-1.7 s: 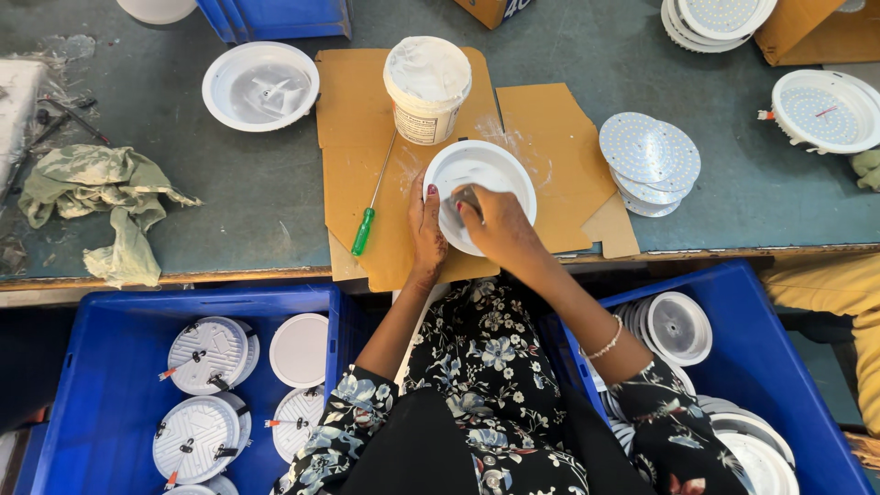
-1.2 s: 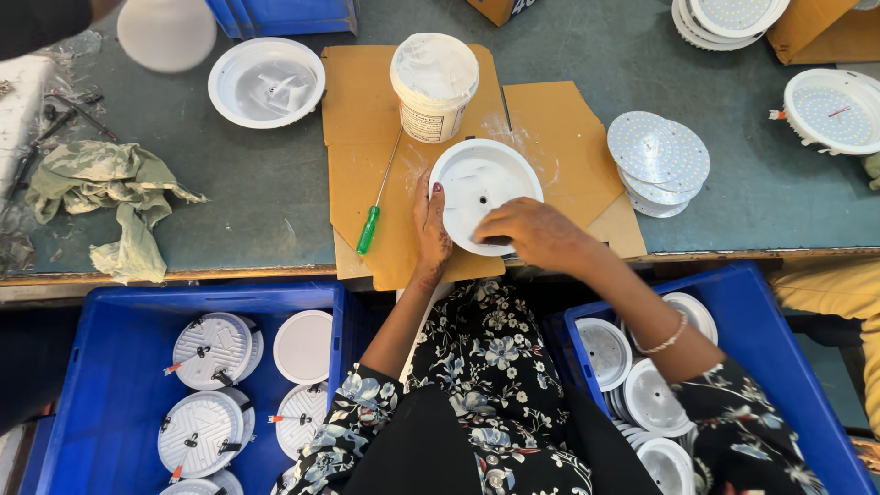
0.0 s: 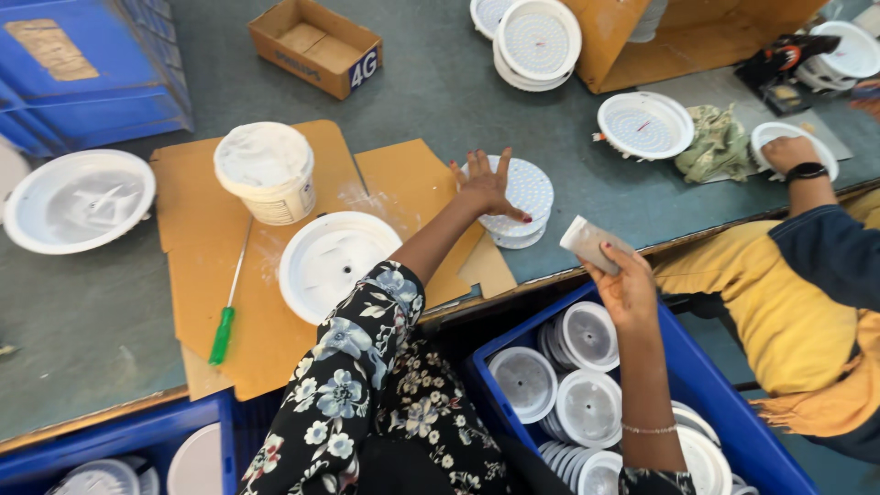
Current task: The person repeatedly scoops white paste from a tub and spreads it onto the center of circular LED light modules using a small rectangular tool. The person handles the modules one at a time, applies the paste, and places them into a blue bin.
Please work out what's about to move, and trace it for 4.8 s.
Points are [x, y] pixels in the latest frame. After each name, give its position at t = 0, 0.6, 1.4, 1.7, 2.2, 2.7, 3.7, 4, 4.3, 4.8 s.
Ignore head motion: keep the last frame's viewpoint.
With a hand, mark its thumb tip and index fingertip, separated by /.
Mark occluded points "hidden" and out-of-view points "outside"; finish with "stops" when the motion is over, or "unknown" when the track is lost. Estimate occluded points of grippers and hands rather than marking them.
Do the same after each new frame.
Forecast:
small metal scraper: [593, 243] [538, 229] [361, 302] [360, 304] [405, 272] [401, 291] [403, 302] [410, 280] [391, 305] [371, 315]
round LED plate: [506, 188] [442, 202] [285, 338] [289, 338] [311, 338] [327, 332] [339, 320] [343, 314] stops
left hand: [528, 225]/[506, 147] [415, 170]/[455, 164] [278, 321]/[337, 250] [280, 314]/[339, 250] [330, 338]/[354, 250] [361, 334]/[361, 248] [365, 314]/[369, 247] [347, 296]/[371, 257] [340, 276]/[383, 260] [331, 263]/[395, 257]
right hand: [609, 245]/[603, 237] [562, 231]/[546, 215] [380, 344]/[360, 310] [385, 348]/[363, 319] [410, 274]/[408, 274] [391, 303]/[391, 283] [393, 308]/[392, 289] [398, 286]/[391, 267] [381, 299]/[369, 278] [386, 317]/[364, 303]

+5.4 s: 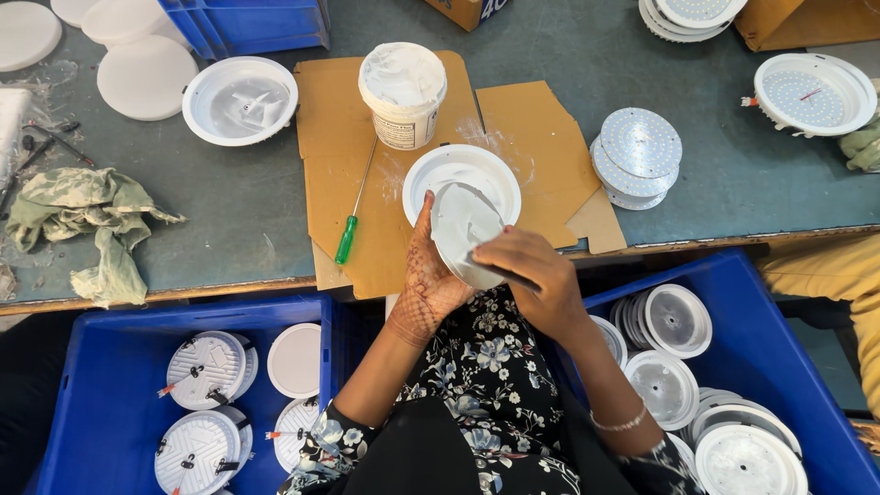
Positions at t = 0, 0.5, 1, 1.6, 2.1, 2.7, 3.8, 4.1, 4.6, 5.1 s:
small metal scraper: [500, 271] [495, 294] [493, 243] [516, 238] [524, 239] [524, 216] [522, 230] [485, 241] [508, 240] [518, 277]
left hand: [425, 195]/[480, 191] [411, 199]/[475, 189] [427, 217]/[455, 189] [439, 227]/[454, 179] [443, 236]/[451, 175] [484, 278]/[485, 187] [454, 233]/[479, 199] [447, 217]/[494, 205] [426, 201]/[494, 191] [411, 202]/[482, 188]
right hand: [500, 263]/[482, 252] [502, 289]/[487, 274] [497, 249]/[494, 232] [509, 245]/[508, 227] [515, 245]/[519, 239] [509, 218]/[509, 217] [508, 233]/[507, 214] [491, 251]/[483, 226] [522, 256]/[513, 233] [523, 284]/[506, 262]

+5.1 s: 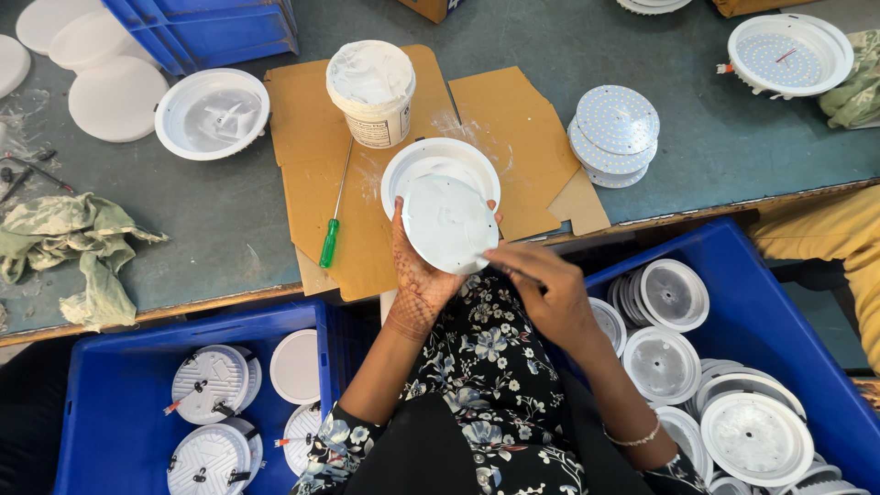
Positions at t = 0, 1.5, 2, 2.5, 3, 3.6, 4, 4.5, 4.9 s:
small metal scraper: [503, 265] [680, 143] [670, 152] [690, 208] outside [720, 467] [771, 456] [503, 184] [383, 62]
white round lamp housing: [440, 188] [436, 195] outside hidden hidden hidden hidden hidden hidden
round LED plate: [450, 224] [437, 197] outside hidden hidden hidden hidden hidden hidden
white round lamp housing: [756, 437] [756, 437] [756, 437] [756, 437] [742, 447] [742, 442] [761, 415] [453, 194] [445, 178]
left hand: [392, 200]/[463, 179] [405, 218]/[391, 205] [533, 13]/outside [420, 176]/[426, 165] [266, 220]/[272, 209] [257, 245]/[264, 238] [339, 243]/[348, 231] [390, 180]/[416, 167] [417, 196]/[421, 174]
right hand: [509, 272]/[490, 251] [677, 148]/[686, 143] [666, 152]/[674, 145] [687, 220]/[695, 214] outside [734, 455]/[736, 452] [768, 450]/[776, 441] [502, 187]/[495, 178] [388, 67]/[381, 54]

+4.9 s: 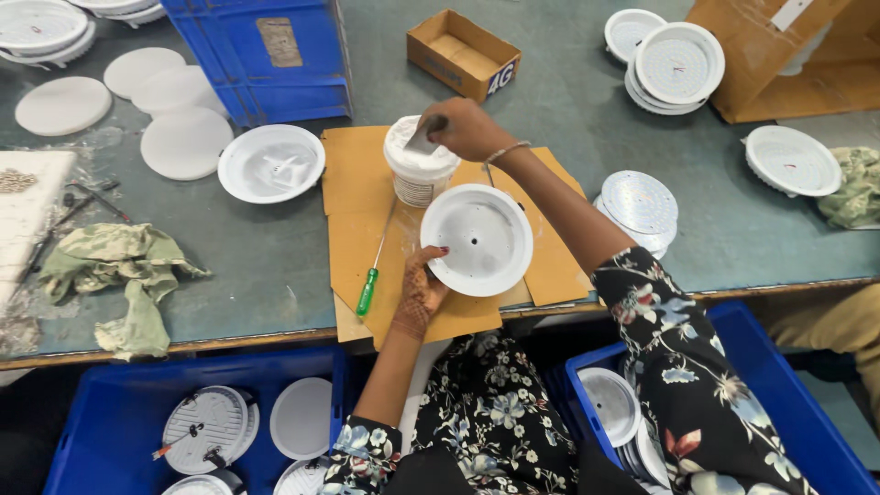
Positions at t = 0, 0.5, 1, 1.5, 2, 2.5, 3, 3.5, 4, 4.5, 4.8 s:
small metal scraper: [425, 133] [434, 134] [420, 136] [442, 129] [500, 200] [482, 249] [517, 221] [498, 235] [496, 300] [496, 253] [507, 247]
white round lamp housing: [476, 239] [478, 240] [477, 240] [477, 239] [476, 239] [476, 240] [503, 248] [502, 249] [494, 244] [497, 248] [503, 249]
left hand: [441, 252]/[445, 232] [450, 253]/[452, 231] [449, 253]/[449, 231] [445, 248]/[447, 229] [425, 231]/[443, 225] [423, 230]/[441, 224] [476, 245]/[470, 216] [476, 226]/[478, 205] [454, 207]/[467, 207] [465, 220]/[467, 208] [469, 226]/[471, 211]
right hand: [429, 138]/[423, 127] [436, 142]/[431, 131] [421, 140]/[417, 109] [443, 129]/[454, 111] [512, 207]/[499, 191] [495, 279]/[481, 254] [515, 221]/[520, 232] [494, 243]/[488, 219] [499, 302]/[472, 283] [508, 266]/[499, 246] [517, 257]/[507, 239]

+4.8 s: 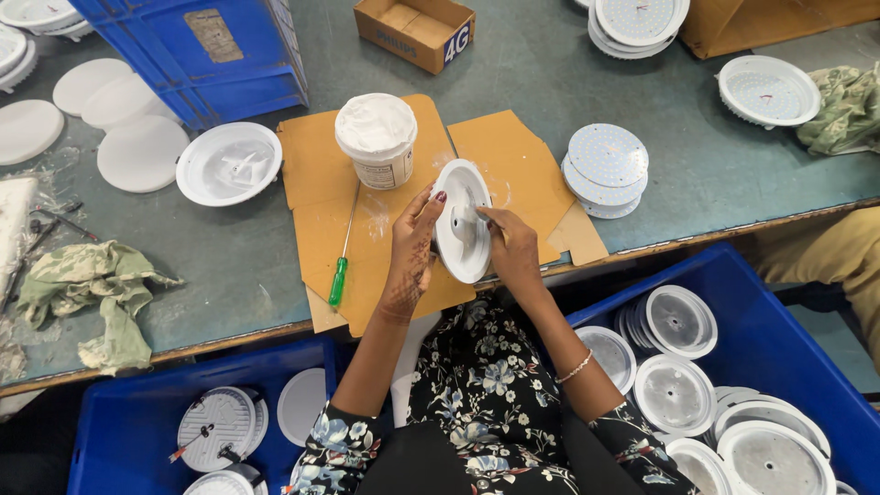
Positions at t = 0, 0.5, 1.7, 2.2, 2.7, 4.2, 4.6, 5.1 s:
small metal scraper: [483, 217] [477, 267] [467, 212] [479, 192] [487, 208] [439, 229] [512, 237] [630, 207]
white round lamp housing: [462, 220] [463, 225] [455, 232] [462, 234] [460, 232] [454, 232] stops
left hand: [438, 200]/[441, 184] [445, 219]/[441, 197] [430, 229]/[423, 202] [439, 231]/[432, 203] [432, 227]/[427, 202] [412, 221]/[420, 204] [401, 206]/[416, 212] [554, 174]/[535, 135]
right hand: [494, 226]/[481, 208] [476, 276]/[469, 254] [474, 240]/[472, 216] [469, 201]/[476, 205] [479, 211]/[486, 209] [445, 239]/[429, 215] [511, 248]/[497, 227] [634, 210]/[639, 201]

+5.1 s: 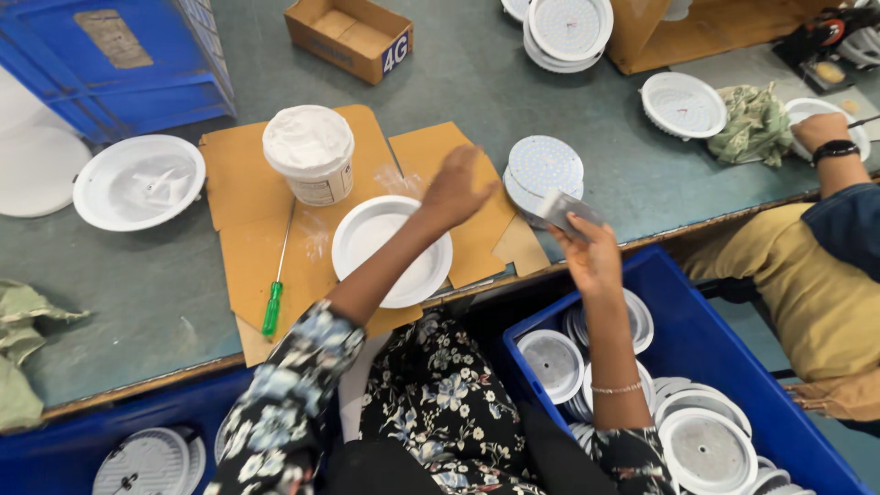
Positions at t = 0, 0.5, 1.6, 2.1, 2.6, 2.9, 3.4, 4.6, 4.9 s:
small metal scraper: [569, 213] [659, 239] [426, 110] [331, 128] [312, 120] [311, 117] [326, 128] [425, 199] [441, 213]
round LED plate: [545, 166] [543, 172] [293, 246] [274, 295] [286, 273] [286, 267] [284, 245] [394, 245] [424, 253]
left hand: [498, 183]/[477, 145] [583, 211]/[572, 158] [212, 258]/[306, 197] [207, 291]/[302, 236] [227, 273]/[305, 223] [231, 272]/[298, 223] [240, 250]/[291, 210] [342, 238]/[378, 204] [394, 236]/[401, 208]
right hand: [573, 216]/[577, 208] [663, 244]/[667, 233] [439, 123]/[434, 106] [338, 131]/[334, 125] [317, 124]/[302, 96] [306, 119]/[302, 85] [330, 128]/[334, 104] [432, 202]/[424, 189] [440, 221]/[435, 206]

